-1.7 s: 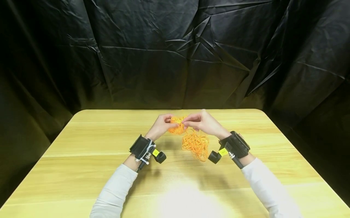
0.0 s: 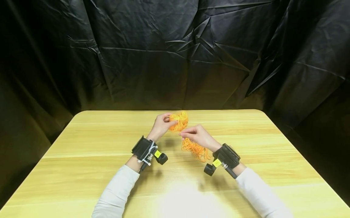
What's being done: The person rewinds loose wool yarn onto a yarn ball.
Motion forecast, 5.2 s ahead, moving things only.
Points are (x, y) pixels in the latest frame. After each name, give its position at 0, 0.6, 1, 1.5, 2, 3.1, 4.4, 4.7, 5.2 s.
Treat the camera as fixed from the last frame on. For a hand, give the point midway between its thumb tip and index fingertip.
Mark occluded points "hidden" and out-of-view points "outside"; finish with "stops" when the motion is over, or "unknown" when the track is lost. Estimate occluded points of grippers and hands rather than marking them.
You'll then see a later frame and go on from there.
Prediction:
orange yarn ball: (178, 121) (180, 128) (184, 131) (184, 124) (181, 122) (179, 127) (179, 120) (177, 120) (177, 124)
loose orange yarn tangle: (196, 147) (196, 147) (196, 147) (196, 147) (196, 147) (196, 147) (196, 147) (193, 149) (195, 155)
left hand: (173, 119) (176, 126) (179, 129) (178, 123) (175, 120) (175, 125) (173, 118) (172, 118) (172, 122)
right hand: (176, 136) (183, 114) (186, 111) (186, 130) (176, 135) (182, 118) (176, 142) (178, 137) (184, 113)

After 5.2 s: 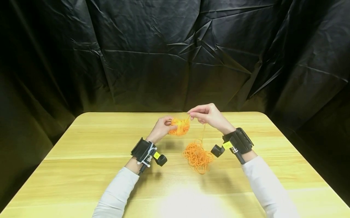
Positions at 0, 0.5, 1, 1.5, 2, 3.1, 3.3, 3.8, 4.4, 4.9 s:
orange yarn ball: (179, 126) (185, 133) (182, 122) (180, 122) (176, 125) (185, 124) (183, 121) (180, 123) (183, 132) (185, 136)
left hand: (174, 124) (179, 130) (175, 121) (174, 122) (171, 124) (178, 124) (175, 120) (174, 121) (177, 131) (179, 134)
right hand: (186, 115) (187, 114) (182, 133) (179, 137) (183, 123) (187, 121) (182, 131) (178, 136) (180, 119) (183, 113)

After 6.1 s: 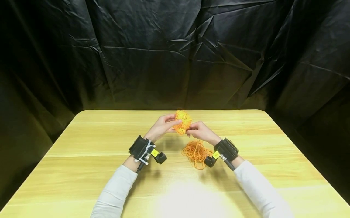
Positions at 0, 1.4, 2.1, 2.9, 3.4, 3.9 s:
orange yarn ball: (183, 122) (176, 120) (176, 122) (183, 130) (181, 135) (179, 125)
loose orange yarn tangle: (197, 154) (197, 154) (197, 154) (196, 148) (200, 147) (201, 148)
left hand: (177, 120) (171, 119) (173, 122) (180, 127) (178, 132) (176, 122)
right hand: (183, 134) (180, 135) (177, 131) (187, 101) (204, 81) (187, 123)

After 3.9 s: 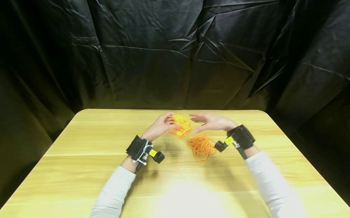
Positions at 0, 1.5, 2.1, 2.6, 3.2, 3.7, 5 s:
orange yarn ball: (180, 125) (176, 112) (178, 117) (179, 119) (184, 128) (187, 129) (181, 120)
left hand: (177, 122) (170, 108) (173, 112) (174, 114) (181, 123) (182, 126) (176, 118)
right hand: (187, 123) (177, 141) (183, 128) (178, 134) (188, 104) (190, 103) (179, 145)

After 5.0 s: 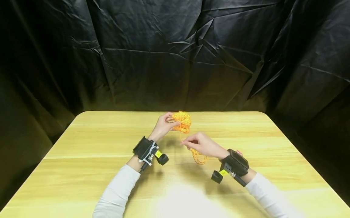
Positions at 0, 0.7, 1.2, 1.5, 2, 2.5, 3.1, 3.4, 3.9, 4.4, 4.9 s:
orange yarn ball: (181, 122) (186, 131) (186, 125) (182, 120) (180, 122) (180, 126) (159, 123) (158, 123) (167, 120) (175, 119) (178, 127)
loose orange yarn tangle: (200, 151) (200, 151) (200, 151) (200, 151) (201, 151) (202, 138) (233, 140) (234, 126) (204, 159) stops
left hand: (175, 120) (181, 128) (179, 122) (176, 118) (174, 119) (174, 123) (154, 120) (151, 120) (161, 117) (168, 115) (173, 122)
right hand: (179, 146) (186, 108) (186, 125) (178, 137) (179, 140) (186, 118) (218, 127) (223, 106) (199, 129) (172, 142) (183, 120)

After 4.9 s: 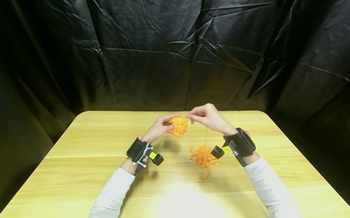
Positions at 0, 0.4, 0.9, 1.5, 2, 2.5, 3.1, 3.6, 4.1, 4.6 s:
orange yarn ball: (178, 127) (183, 128) (181, 121) (176, 116) (162, 114) (160, 115) (176, 114) (173, 116) (181, 125) (181, 118)
loose orange yarn tangle: (205, 157) (205, 157) (205, 157) (200, 158) (207, 146) (215, 144) (201, 157) (203, 155) (195, 150) (193, 147)
left hand: (173, 121) (179, 121) (176, 118) (169, 113) (157, 112) (155, 113) (169, 112) (168, 114) (177, 121) (177, 116)
right hand: (183, 119) (185, 106) (182, 124) (173, 141) (191, 134) (202, 124) (173, 132) (174, 134) (184, 105) (182, 124)

